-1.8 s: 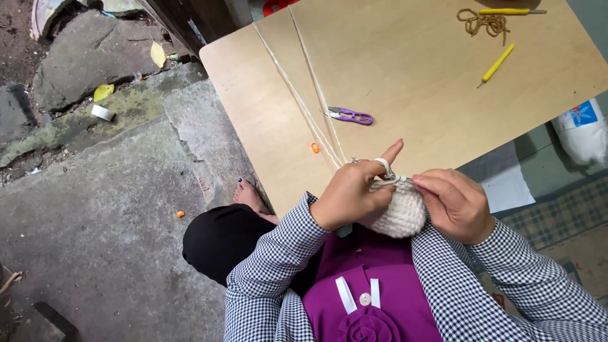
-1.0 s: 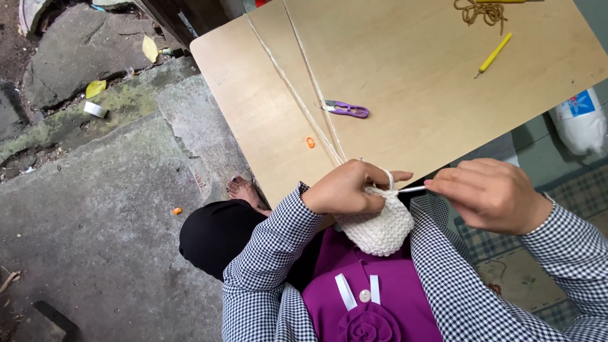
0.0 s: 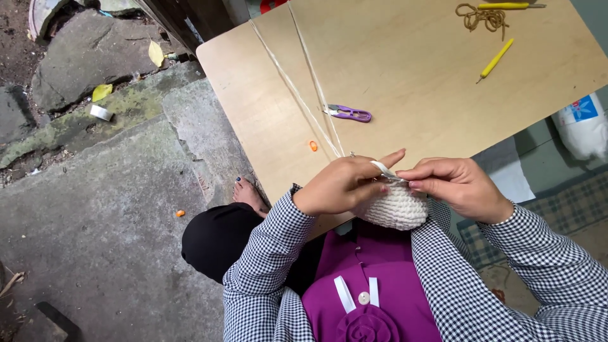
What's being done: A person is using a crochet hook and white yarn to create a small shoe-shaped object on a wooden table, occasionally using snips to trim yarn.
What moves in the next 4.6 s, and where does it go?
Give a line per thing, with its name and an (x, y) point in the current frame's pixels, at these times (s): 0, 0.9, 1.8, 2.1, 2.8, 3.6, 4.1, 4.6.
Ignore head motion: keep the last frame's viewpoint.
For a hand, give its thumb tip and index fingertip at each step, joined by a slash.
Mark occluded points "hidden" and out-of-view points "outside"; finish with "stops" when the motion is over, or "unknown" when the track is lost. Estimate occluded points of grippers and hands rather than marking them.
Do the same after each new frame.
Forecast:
white crocheted shoe piece: (396, 207) (395, 189) (394, 189) (393, 192) (391, 149) (401, 172) (403, 185) (395, 150)
pink-handled crochet hook: (401, 179) (430, 178) (427, 177) (420, 176) (401, 165) (432, 177) (419, 174) (409, 171)
white yarn strands: (316, 122) (310, 115) (311, 114) (311, 114) (313, 112) (312, 113) (318, 108) (317, 109)
left hand: (386, 191)/(403, 163) (379, 180)/(396, 147) (379, 173)/(395, 148) (378, 171)/(376, 173) (390, 170)/(396, 136) (384, 177)/(402, 152) (389, 186)/(417, 153) (403, 178)/(406, 148)
right hand: (414, 187)/(399, 175) (440, 187)/(405, 176) (433, 190)/(402, 172) (429, 189)/(401, 175) (405, 170)/(407, 163) (444, 180)/(415, 173) (420, 185)/(405, 169) (413, 179)/(408, 161)

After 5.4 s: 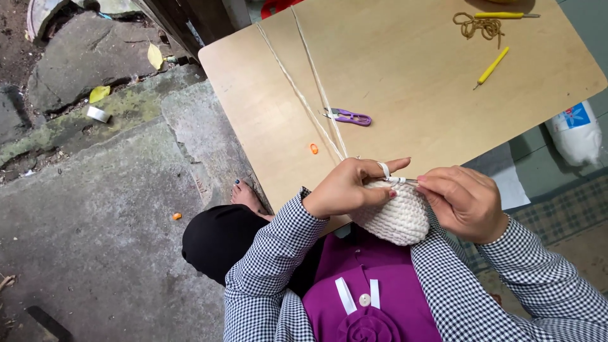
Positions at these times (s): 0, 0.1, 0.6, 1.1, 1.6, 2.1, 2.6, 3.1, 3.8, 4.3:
white crocheted shoe piece: (395, 218) (397, 215) (388, 220) (368, 234) (389, 229) (386, 212) (388, 193) (395, 176) (389, 148) (397, 153)
pink-handled crochet hook: (412, 181) (414, 182) (409, 180) (413, 188) (402, 193) (393, 190) (419, 186) (416, 181) (389, 164) (401, 168)
white yarn strands: (315, 119) (315, 120) (314, 118) (317, 119) (320, 116) (305, 114) (305, 115) (308, 112) (307, 111) (309, 107)
left hand: (392, 195)/(383, 196) (399, 198)/(382, 193) (395, 194)/(407, 166) (383, 209)/(388, 202) (398, 201)/(407, 190) (376, 201)/(398, 173) (380, 190)/(396, 164) (380, 181)/(393, 165) (382, 166)/(386, 145) (381, 171)/(381, 167)
right hand: (419, 188)/(420, 181) (422, 189)/(423, 182) (421, 186)/(417, 179) (432, 193)/(423, 189) (411, 199)/(397, 185) (414, 198)/(393, 185) (430, 189)/(394, 180) (421, 188)/(396, 173) (396, 170)/(387, 166) (402, 174)/(410, 161)

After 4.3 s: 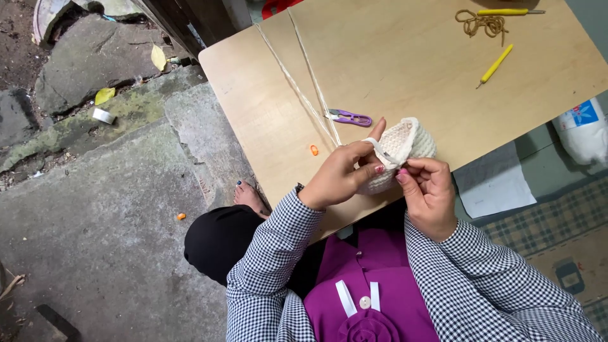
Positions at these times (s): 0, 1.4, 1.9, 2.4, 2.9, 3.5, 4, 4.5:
white crocheted shoe piece: (399, 152) (401, 156) (392, 205) (395, 208) (404, 196) (397, 189) (402, 180) (378, 173)
pink-handled crochet hook: (403, 167) (428, 176) (404, 187) (384, 191) (411, 182) (407, 172) (399, 166) (389, 160)
white yarn strands: (310, 106) (311, 107) (315, 111) (315, 112) (313, 106) (320, 106) (310, 100) (294, 106)
left hand: (382, 171)/(383, 166) (388, 180)/(386, 170) (383, 189)/(378, 188) (387, 202)/(395, 191) (386, 178)/(418, 151) (416, 199)/(400, 133) (403, 178)/(389, 128) (343, 186)/(347, 185)
right hand: (404, 173)/(413, 160) (439, 182)/(404, 168) (447, 201)/(407, 184) (434, 207)/(392, 192) (425, 192)/(406, 175) (417, 185)/(410, 165) (404, 176)/(396, 159) (402, 177)/(392, 159)

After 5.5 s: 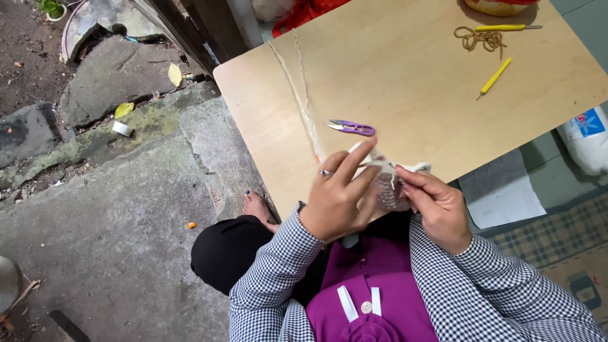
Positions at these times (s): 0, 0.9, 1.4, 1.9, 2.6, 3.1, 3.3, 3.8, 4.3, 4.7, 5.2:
white crocheted shoe piece: (391, 187) (399, 196) (396, 215) (398, 221) (399, 234) (396, 238) (393, 239) (393, 243) (392, 249) (394, 247) (399, 226)
pink-handled crochet hook: (393, 166) (416, 193) (411, 189) (413, 194) (412, 202) (411, 203) (409, 203) (418, 210) (413, 208) (421, 213) (393, 194)
white yarn strands: (306, 119) (317, 120) (318, 123) (321, 124) (320, 126) (318, 127) (317, 128) (320, 129) (321, 130) (322, 129) (314, 123)
left hand: (378, 187)/(379, 168) (392, 193)/(392, 143) (395, 197)/(395, 148) (385, 187)/(397, 158) (393, 222)/(379, 205) (388, 219)/(382, 211) (384, 221)/(392, 208) (384, 225)/(416, 195) (385, 231)/(419, 203) (386, 227)/(421, 195) (396, 207)/(395, 197)
right hand: (406, 185)/(398, 167) (410, 195)/(415, 176) (420, 195)/(417, 188) (423, 200)/(420, 192) (428, 211)/(420, 201) (433, 208)/(418, 200) (430, 207)/(416, 200) (436, 215)/(423, 204) (430, 211)/(425, 207) (438, 216)/(429, 208) (417, 202)/(398, 188)

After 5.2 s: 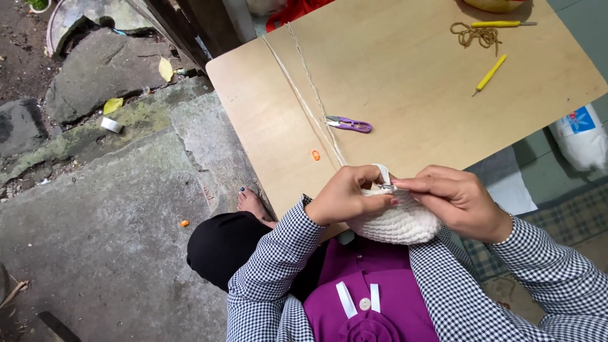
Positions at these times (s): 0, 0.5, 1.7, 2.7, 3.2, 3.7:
white crocheted shoe piece: (397, 219) (398, 181) (391, 182) (388, 182) (393, 161) (378, 138)
pink-handled crochet hook: (391, 187) (394, 183) (388, 174) (415, 172) (412, 171) (392, 167)
left hand: (395, 200)/(394, 191) (391, 197)/(397, 160) (386, 178)/(382, 178) (369, 168)/(390, 151) (372, 170)/(391, 153) (380, 165)/(386, 141)
right hand: (415, 195)/(396, 181) (416, 193)/(398, 180) (405, 180)/(389, 171) (419, 173)/(393, 167) (411, 177)/(393, 166) (395, 169)/(392, 166)

